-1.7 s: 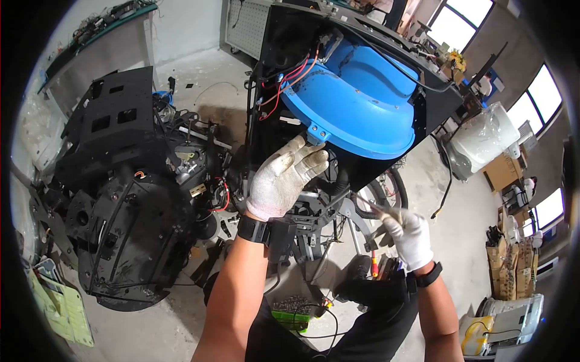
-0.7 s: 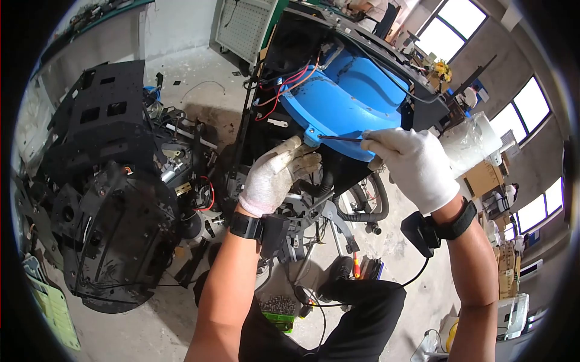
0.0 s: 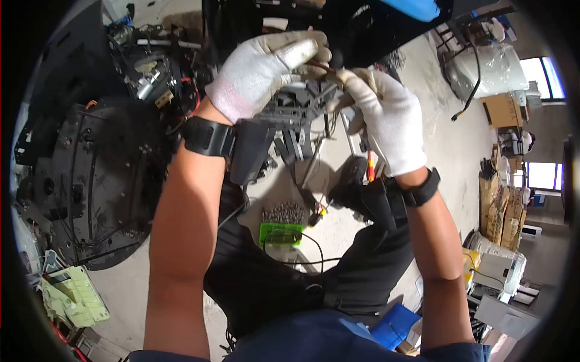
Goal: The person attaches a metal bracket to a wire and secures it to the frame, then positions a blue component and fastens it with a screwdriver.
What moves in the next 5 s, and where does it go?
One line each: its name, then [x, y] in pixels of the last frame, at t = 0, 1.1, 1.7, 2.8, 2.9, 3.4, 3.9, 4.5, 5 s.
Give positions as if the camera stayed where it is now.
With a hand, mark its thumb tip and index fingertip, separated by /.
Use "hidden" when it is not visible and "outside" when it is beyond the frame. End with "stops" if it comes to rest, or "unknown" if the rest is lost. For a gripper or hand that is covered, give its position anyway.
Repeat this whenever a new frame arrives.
yellow and black screwdriver: [319, 215] hidden [325, 163] [409, 45] [454, 5] hidden hidden hidden hidden
brown metal hex key: [326, 69] [334, 87] hidden [286, 25] [269, 24] [256, 9] [256, 9] [253, 7] [250, 4]
left hand: [302, 40]/[320, 34] [331, 67]/[334, 68] [320, 76]/[321, 79] [335, 27]/[346, 19] [304, 10]/outside outside outside outside outside
right hand: [347, 77]/[340, 83] [311, 212]/[314, 215] [326, 157]/[333, 160] [448, 66]/[445, 62] [487, 41]/[488, 32] unknown

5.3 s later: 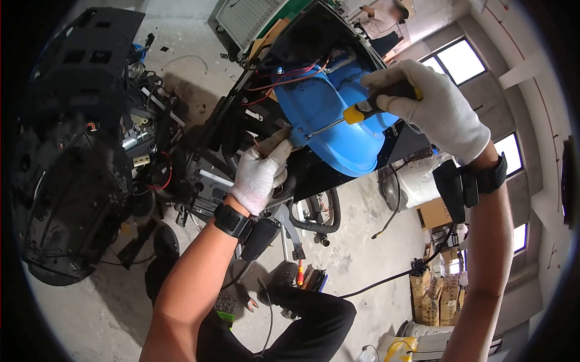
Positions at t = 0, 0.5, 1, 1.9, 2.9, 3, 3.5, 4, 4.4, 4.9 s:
right hand: [386, 100]/[381, 85] [380, 77]/[388, 65] [388, 76]/[393, 50] [406, 77]/[398, 65] [406, 83]/[403, 58] [394, 80]/[397, 63] [406, 80]/[402, 65] [410, 74]/[399, 56] [408, 73]/[402, 60] [404, 81]/[402, 59]

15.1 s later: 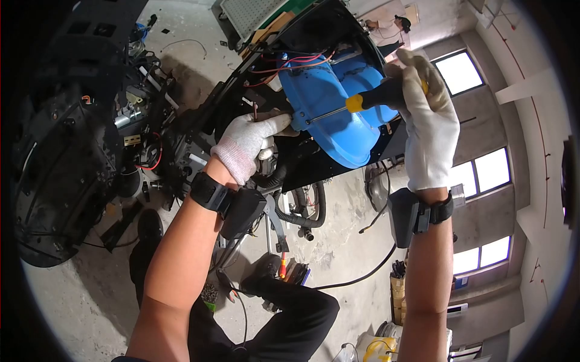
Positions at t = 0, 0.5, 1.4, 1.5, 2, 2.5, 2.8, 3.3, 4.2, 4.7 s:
yellow and black screwdriver: [363, 100] [365, 101] [368, 107] [368, 108] [376, 103] [381, 103] [384, 104] [382, 101] [376, 97] [376, 172]
small metal screw: [308, 121] [309, 120] [309, 122] [309, 122] [311, 121] [312, 120] [312, 121] [312, 119] [298, 115] hidden
left hand: [285, 119]/[288, 121] [285, 119]/[289, 118] [283, 120]/[291, 115] [283, 121]/[291, 115] [283, 119]/[291, 115] [284, 116]/[290, 116] [287, 116]/[287, 116] [287, 114]/[286, 116] [304, 125]/[299, 116] [282, 108]/[289, 118]
right hand: [415, 71]/[405, 58] [422, 74]/[408, 60] [419, 88]/[417, 70] [418, 89]/[416, 75] [426, 84]/[423, 71] [433, 87]/[427, 73] [436, 89]/[428, 75] [433, 86]/[429, 73] [438, 82]/[428, 66] [429, 164]/[426, 142]

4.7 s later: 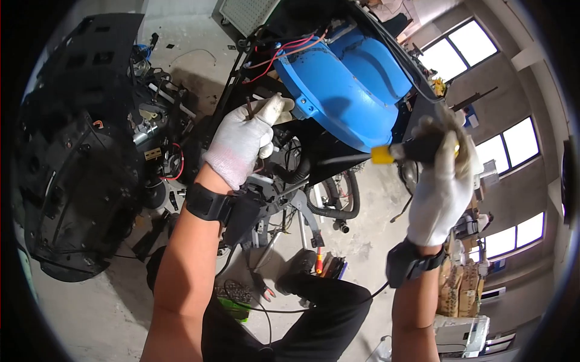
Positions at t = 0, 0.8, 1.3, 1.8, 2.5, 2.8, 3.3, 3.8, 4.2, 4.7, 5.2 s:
yellow and black screwdriver: [391, 153] [312, 219] [316, 220] [322, 221] [354, 229] [352, 227] [349, 227] [349, 226] [355, 229] [349, 226] [345, 227]
brown metal hex key: [249, 109] [265, 130] [270, 138] [251, 144] hidden hidden hidden hidden hidden hidden hidden
left hand: [278, 99]/[289, 107] [262, 99]/[283, 107] [262, 96]/[286, 105] [255, 107]/[268, 110] [244, 295]/[237, 288] [234, 291]/[228, 284] [268, 205]/[263, 208] [296, 81]/[295, 95] [297, 88]/[295, 94] [298, 87]/[290, 99] [301, 90]/[290, 101]
right hand: [451, 137]/[445, 111] [332, 210]/[333, 195] [333, 209]/[334, 197] [340, 209]/[340, 200] [377, 216]/[374, 210] [376, 218]/[371, 214] [371, 218]/[368, 211] [369, 217]/[367, 209] [375, 219]/[373, 211] [368, 216]/[366, 209] [366, 217]/[364, 209]

